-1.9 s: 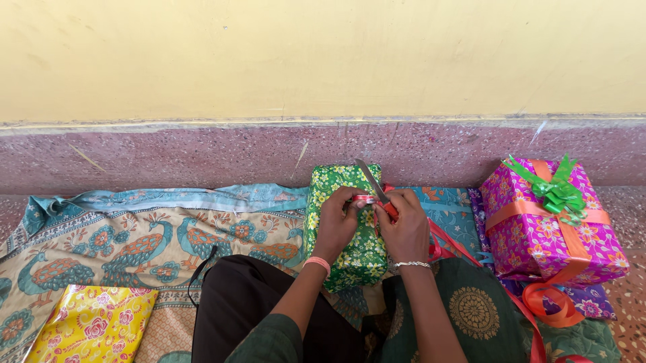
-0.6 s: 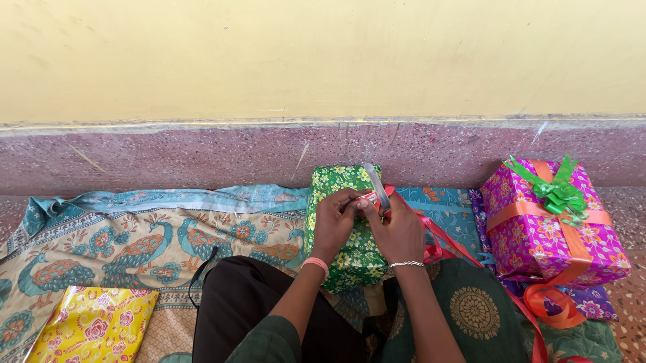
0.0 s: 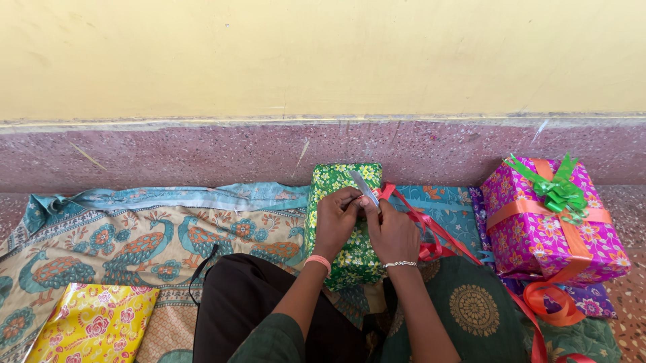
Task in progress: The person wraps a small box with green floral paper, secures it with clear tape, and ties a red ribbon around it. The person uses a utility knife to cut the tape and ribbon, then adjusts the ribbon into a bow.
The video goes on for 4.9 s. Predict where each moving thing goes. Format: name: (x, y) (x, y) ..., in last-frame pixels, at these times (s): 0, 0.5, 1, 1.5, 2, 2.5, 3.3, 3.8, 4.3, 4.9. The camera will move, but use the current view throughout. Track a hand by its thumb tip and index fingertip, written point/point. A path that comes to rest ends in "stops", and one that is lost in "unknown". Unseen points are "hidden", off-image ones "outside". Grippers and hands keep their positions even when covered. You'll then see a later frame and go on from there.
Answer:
red-handled knife: (371, 197) (379, 193) (377, 196) (379, 194) (383, 194) (375, 199) (393, 194) (377, 197) (374, 200) (387, 195)
right hand: (363, 202)/(379, 218) (362, 202)/(384, 219) (364, 202)/(381, 217) (360, 204)/(388, 225) (361, 205)/(388, 221) (366, 202)/(373, 221) (372, 207)/(396, 223) (370, 201)/(380, 215) (368, 205)/(373, 212) (363, 207)/(385, 217)

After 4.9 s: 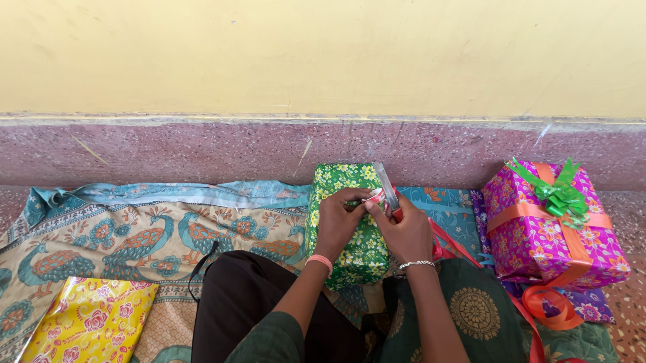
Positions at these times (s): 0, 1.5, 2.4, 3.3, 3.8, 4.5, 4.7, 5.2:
red-handled knife: (390, 194) (384, 192) (396, 194) (368, 194) (346, 197) (380, 196) (374, 198) (368, 199)
small tape roll with red core: (374, 198) (367, 199) (364, 196) (358, 204) (356, 200) (351, 190) (355, 199) (359, 201)
left hand: (369, 202)/(370, 194) (377, 206)/(370, 195) (371, 199)/(371, 192) (354, 188)/(366, 191) (337, 169)/(363, 202) (326, 156)/(361, 188) (335, 164)/(365, 197) (344, 176)/(368, 199)
right hand: (366, 205)/(388, 215) (388, 195)/(388, 224) (379, 200)/(386, 211) (368, 197)/(375, 219) (354, 204)/(362, 236) (377, 205)/(378, 226) (358, 209)/(369, 220) (361, 205)/(368, 213)

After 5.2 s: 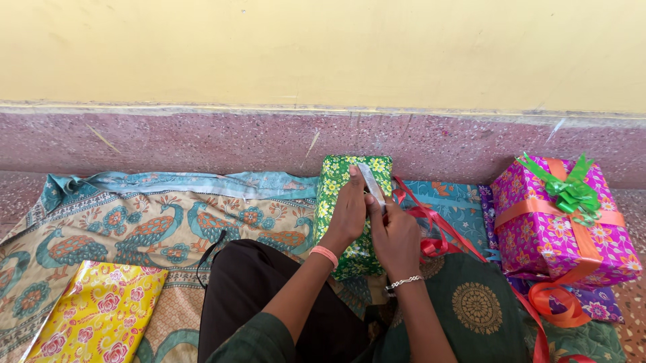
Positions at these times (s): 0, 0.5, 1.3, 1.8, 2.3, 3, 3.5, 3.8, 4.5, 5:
red-handled knife: (376, 192) (355, 194) (383, 199) (351, 195) (248, 218) (214, 225) stops
small tape roll with red core: (366, 194) (366, 198) (351, 174) (295, 183) (206, 215) (205, 242) (209, 242) (211, 241) stops
left hand: (353, 168)/(376, 193) (344, 163)/(375, 199) (346, 148)/(354, 175) (314, 181)/(303, 176) (226, 214)/(207, 198) (207, 231)/(204, 228) (211, 228)/(208, 229) (209, 227)/(208, 227) (212, 227)/(210, 228) (214, 226)/(214, 228)
right hand: (369, 197)/(376, 206) (360, 202)/(369, 235) (401, 201)/(380, 228) (352, 214)/(351, 211) (248, 226)/(249, 220) (211, 241)/(218, 233) stops

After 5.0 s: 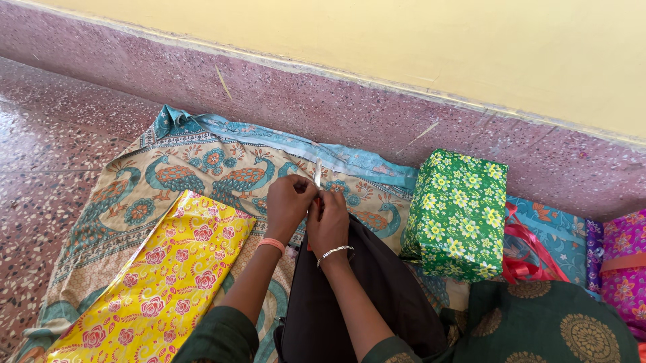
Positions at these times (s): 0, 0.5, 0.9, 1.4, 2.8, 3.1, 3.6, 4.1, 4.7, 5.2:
red-handled knife: (317, 187) (317, 188) (317, 186) (317, 184) (318, 189) (319, 190) (318, 190) (350, 178) (530, 191) (523, 204)
small tape roll with red core: (308, 203) (305, 207) (305, 207) (309, 197) (302, 206) (303, 205) (304, 206) (331, 169) (518, 171) (515, 184)
left hand: (312, 185)/(309, 187) (311, 185)/(310, 187) (311, 183)/(309, 185) (316, 188)/(314, 187) (288, 178)/(285, 188) (293, 200)/(284, 201) (306, 215)/(294, 201) (338, 180)/(319, 171) (521, 181)/(496, 172) (517, 196)/(499, 181)
right hand: (314, 200)/(318, 196) (311, 199)/(316, 197) (311, 199)/(318, 194) (313, 200)/(318, 195) (314, 195)/(318, 193) (315, 195)/(317, 193) (313, 194)/(317, 192) (348, 189)/(349, 184) (520, 201)/(520, 201) (510, 205)/(520, 204)

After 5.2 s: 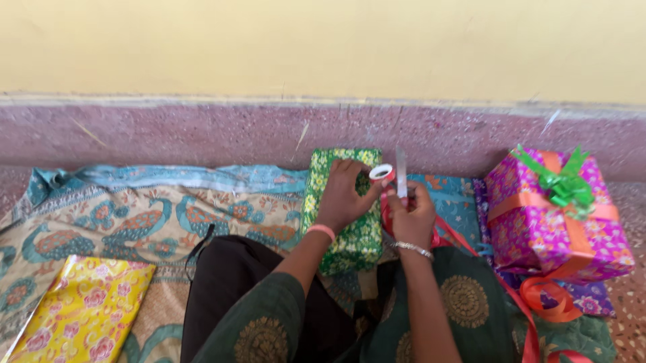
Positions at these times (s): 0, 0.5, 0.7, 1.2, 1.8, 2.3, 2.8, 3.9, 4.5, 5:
red-handled knife: (402, 189) (414, 182) (413, 179) (413, 180) (405, 187) (405, 185) (424, 184) (414, 183) (413, 182) (398, 189)
small tape roll with red core: (382, 174) (386, 173) (387, 176) (389, 181) (383, 185) (380, 181) (378, 180) (385, 193) (377, 186) (372, 182)
left hand: (385, 185)/(369, 175) (378, 183)/(381, 165) (380, 184)/(382, 166) (381, 192)/(382, 169) (380, 192)/(383, 170) (379, 198)/(373, 185) (381, 198)/(374, 185) (387, 201)/(386, 185) (381, 194)/(384, 180) (371, 185)/(380, 178)
right hand: (391, 192)/(400, 189) (396, 185)/(410, 176) (395, 184)/(407, 174) (402, 188)/(409, 181) (394, 193)/(396, 194) (393, 194)/(395, 194) (402, 186)/(415, 182) (398, 186)/(397, 193) (397, 185)/(399, 189) (386, 188)/(389, 198)

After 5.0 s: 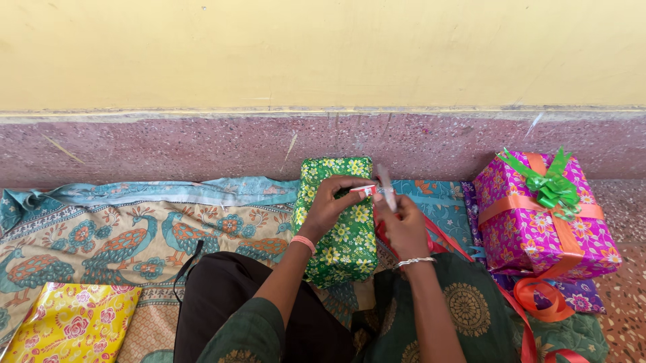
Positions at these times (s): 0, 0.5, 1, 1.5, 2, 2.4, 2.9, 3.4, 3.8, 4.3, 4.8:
red-handled knife: (390, 197) (378, 193) (374, 188) (382, 186) (366, 199) (333, 210) (342, 214) (351, 217) (321, 215) (214, 234) (181, 253)
small tape roll with red core: (363, 191) (360, 192) (361, 194) (371, 193) (359, 207) (347, 202) (335, 192) (324, 183) hidden hidden hidden
left hand: (362, 194)/(371, 187) (364, 191)/(369, 187) (370, 200)/(369, 189) (362, 157)/(377, 178) (342, 159)/(356, 190) (331, 154)/(352, 197) (321, 141)/(323, 163) (325, 159)/(329, 187) (268, 187)/(270, 194) (190, 226)/(187, 229) (163, 245)/(159, 246)
right hand: (378, 196)/(381, 205) (370, 193)/(370, 216) (375, 193)/(374, 222) (391, 191)/(378, 218) (370, 203)/(365, 236) (349, 215)/(352, 250) (315, 244)/(326, 279) (363, 215)/(350, 227) (318, 229)/(312, 221) (215, 248)/(213, 242) (183, 265)/(181, 248)

